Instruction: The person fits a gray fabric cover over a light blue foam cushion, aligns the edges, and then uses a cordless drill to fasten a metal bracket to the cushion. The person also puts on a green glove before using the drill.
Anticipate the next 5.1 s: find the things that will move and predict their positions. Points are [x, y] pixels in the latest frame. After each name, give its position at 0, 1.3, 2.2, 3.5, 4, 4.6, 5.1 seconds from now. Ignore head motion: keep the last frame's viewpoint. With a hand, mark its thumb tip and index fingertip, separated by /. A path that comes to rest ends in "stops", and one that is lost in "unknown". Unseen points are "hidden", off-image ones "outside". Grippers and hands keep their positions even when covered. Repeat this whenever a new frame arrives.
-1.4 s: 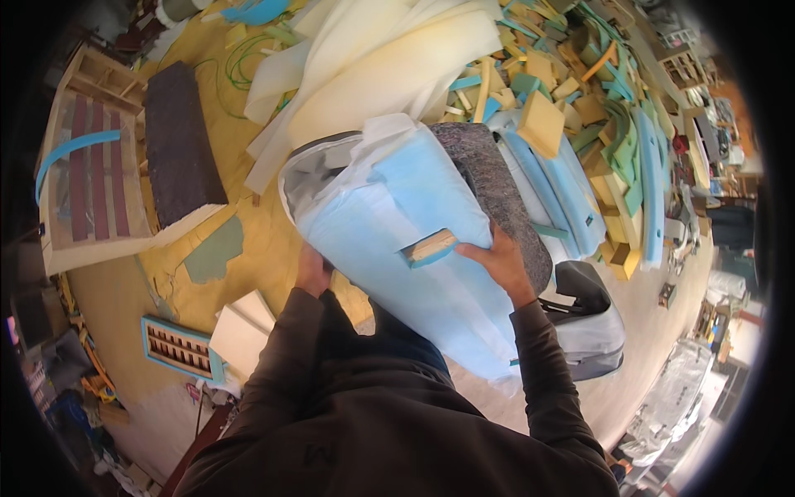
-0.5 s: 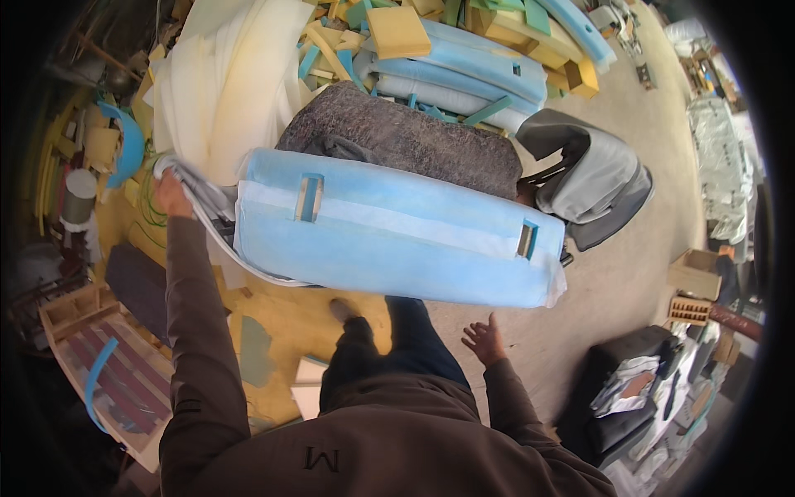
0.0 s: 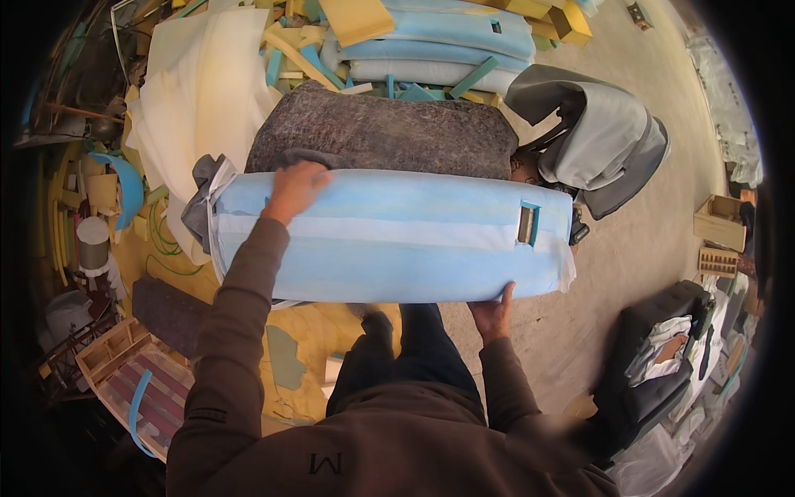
light blue foam cushion: [395, 236] [149, 406] [275, 385] [289, 412] [291, 437] stops
gray fabric cover: [209, 205] [209, 205] [209, 205] [273, 259] [163, 363] [178, 387] [277, 383]
left hand: [332, 181]/[322, 175] [140, 455]/[118, 421] [297, 424]/[264, 411] [286, 421]/[264, 407] [183, 390]/[184, 367] [164, 479]/[140, 451] [287, 453]/[280, 443]

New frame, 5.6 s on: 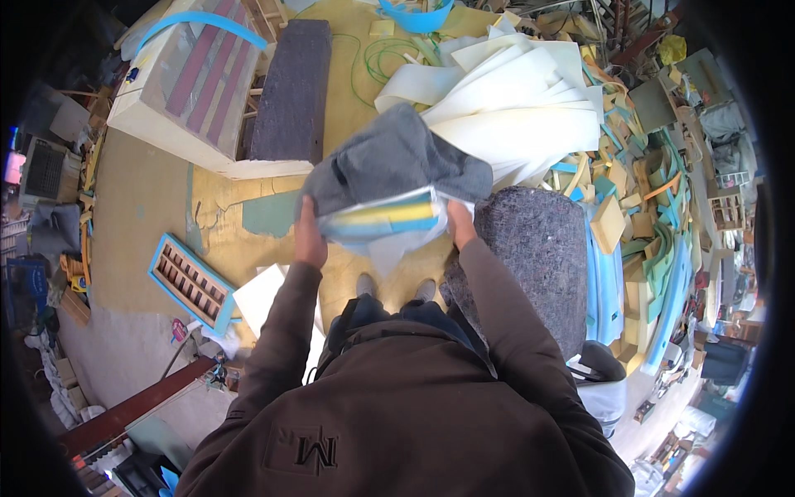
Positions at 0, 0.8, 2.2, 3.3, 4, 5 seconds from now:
light blue foam cushion: [383, 226] [372, 231] [373, 228] [376, 254] hidden hidden
gray fabric cover: [391, 164] [383, 171] [379, 145] [372, 196] [385, 198] [324, 215]
left hand: [304, 202]/[319, 196] [284, 218]/[304, 205] [314, 188]/[317, 184] [354, 291]/[369, 281] [384, 244]/[384, 229] [356, 259]/[350, 239]
right hand: [448, 197]/[437, 196] [442, 200]/[438, 198] [450, 170]/[433, 167] [442, 219]/[427, 201] [450, 219]/[430, 209] [322, 212]/[324, 182]

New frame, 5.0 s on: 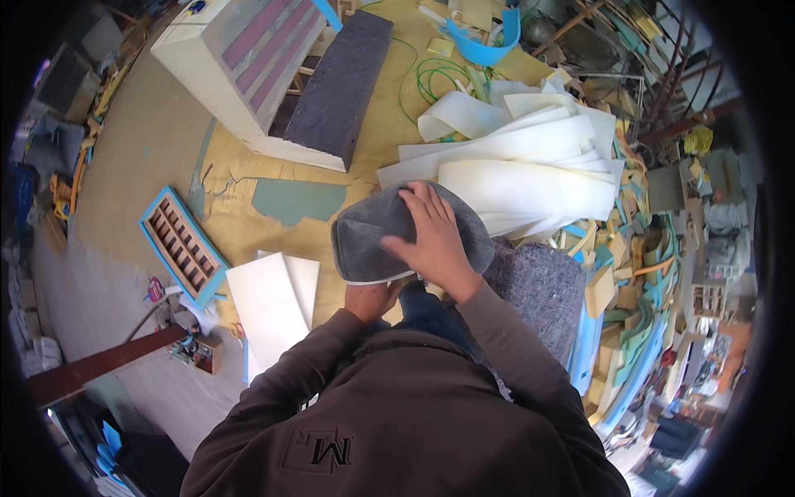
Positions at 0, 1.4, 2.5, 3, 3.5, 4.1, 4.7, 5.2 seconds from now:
gray fabric cover: [391, 234] [420, 257] [411, 272] [411, 286] [401, 269] [430, 223] [427, 232] [426, 239]
left hand: [399, 281]/[399, 260] [347, 256]/[340, 250] [328, 276]/[329, 278] [370, 254]/[357, 256] [345, 238]/[340, 235] [382, 218]/[363, 203] [369, 223]/[367, 218] [373, 235]/[372, 216]
right hand: [397, 233]/[406, 204] [508, 265]/[514, 255] [469, 290]/[461, 284] [456, 273]/[461, 282] [463, 255]/[466, 265] [483, 235]/[489, 217] [481, 240]/[483, 232] [478, 249]/[480, 242]

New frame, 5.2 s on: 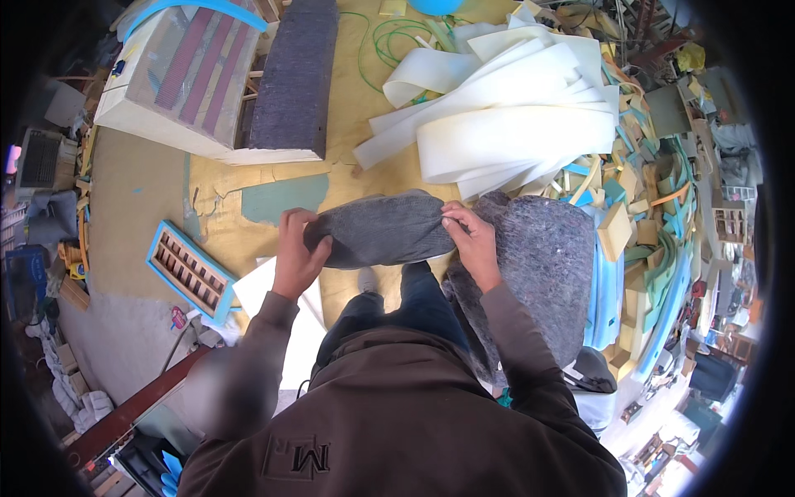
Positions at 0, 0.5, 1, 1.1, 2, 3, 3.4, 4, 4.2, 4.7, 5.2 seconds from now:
gray fabric cover: [379, 230] [388, 239] [391, 247] [390, 249] [410, 251] [399, 294] [399, 296] [400, 290] [396, 277] [398, 239] [397, 229]
left hand: [322, 239]/[315, 221] [325, 249]/[321, 243] [320, 242]/[314, 238] [321, 243]/[315, 239] [393, 271]/[389, 262] [346, 273]/[340, 280] [341, 255]/[332, 255] [343, 239]/[335, 236] [369, 238]/[367, 220] [429, 224]/[414, 202] [418, 213]/[420, 199]
right hand: [443, 226]/[445, 218] [450, 238]/[449, 229] [451, 227]/[446, 224] [451, 228]/[447, 221] [462, 263]/[458, 262] [440, 238]/[431, 249] [424, 250]/[432, 248] [426, 235]/[433, 235] [423, 231]/[430, 231] [418, 227]/[422, 230] [417, 220]/[418, 226]

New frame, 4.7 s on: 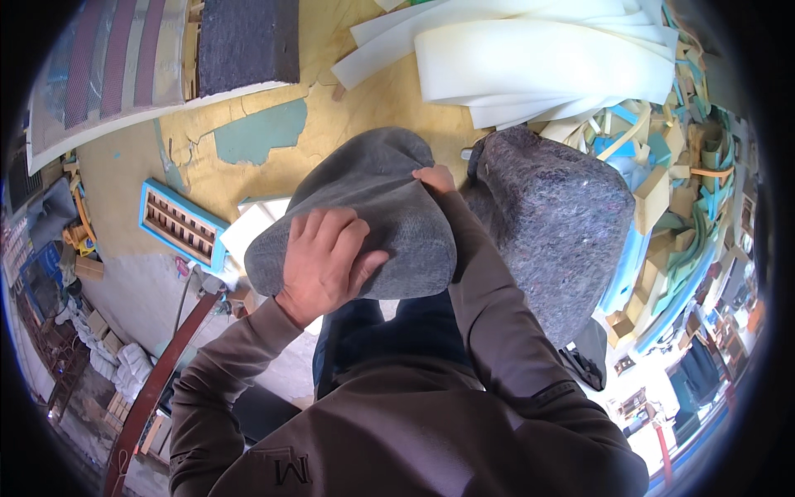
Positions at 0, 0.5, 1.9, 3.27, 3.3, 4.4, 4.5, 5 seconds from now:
gray fabric cover: [373, 217] [369, 209] [361, 220] [373, 267] [374, 266] [377, 268] [378, 266] [373, 260]
left hand: [389, 261]/[368, 224] [370, 251]/[367, 241] [276, 237]/[274, 227] [308, 227]/[312, 227] [308, 225]/[315, 227] [318, 210]/[309, 212] [319, 204]/[310, 206] [323, 201]/[315, 207]
right hand: [411, 173]/[419, 173] [409, 168]/[411, 172] [418, 178]/[429, 180] [432, 217]/[430, 221] [432, 216]/[432, 220] [435, 209]/[436, 212] [435, 205]/[436, 207] [436, 200]/[438, 203]

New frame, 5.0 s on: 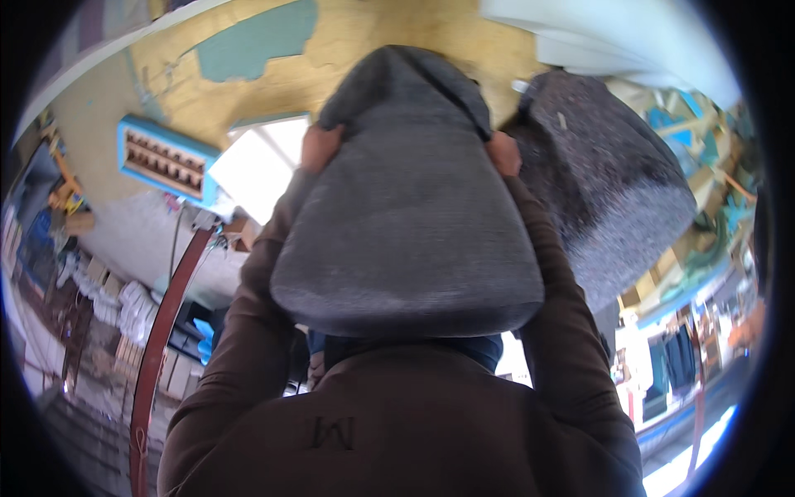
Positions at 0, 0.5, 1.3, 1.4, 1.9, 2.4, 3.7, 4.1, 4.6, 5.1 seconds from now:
light blue foam cushion: hidden hidden hidden hidden hidden hidden [613, 197] [428, 287] [435, 303] [442, 307]
gray fabric cover: [404, 205] [416, 200] [414, 207] [413, 204] [411, 199] [413, 203] [395, 96] [423, 164] [445, 207] [438, 179]
left hand: [341, 128]/[329, 133] [349, 128]/[337, 131] [345, 154]/[343, 160] [342, 151]/[343, 157] [357, 136]/[347, 141] [347, 136]/[343, 140] outside [493, 180]/[503, 147] [439, 266]/[457, 207] [433, 169]/[438, 149]
right hand: [487, 138]/[487, 142] [485, 140]/[488, 140] [485, 157]/[481, 159] [488, 151]/[481, 154] [467, 133]/[475, 137] [472, 134]/[475, 142] [471, 220]/[472, 210] [454, 259]/[455, 252] [481, 269]/[482, 256] [484, 236]/[501, 168]

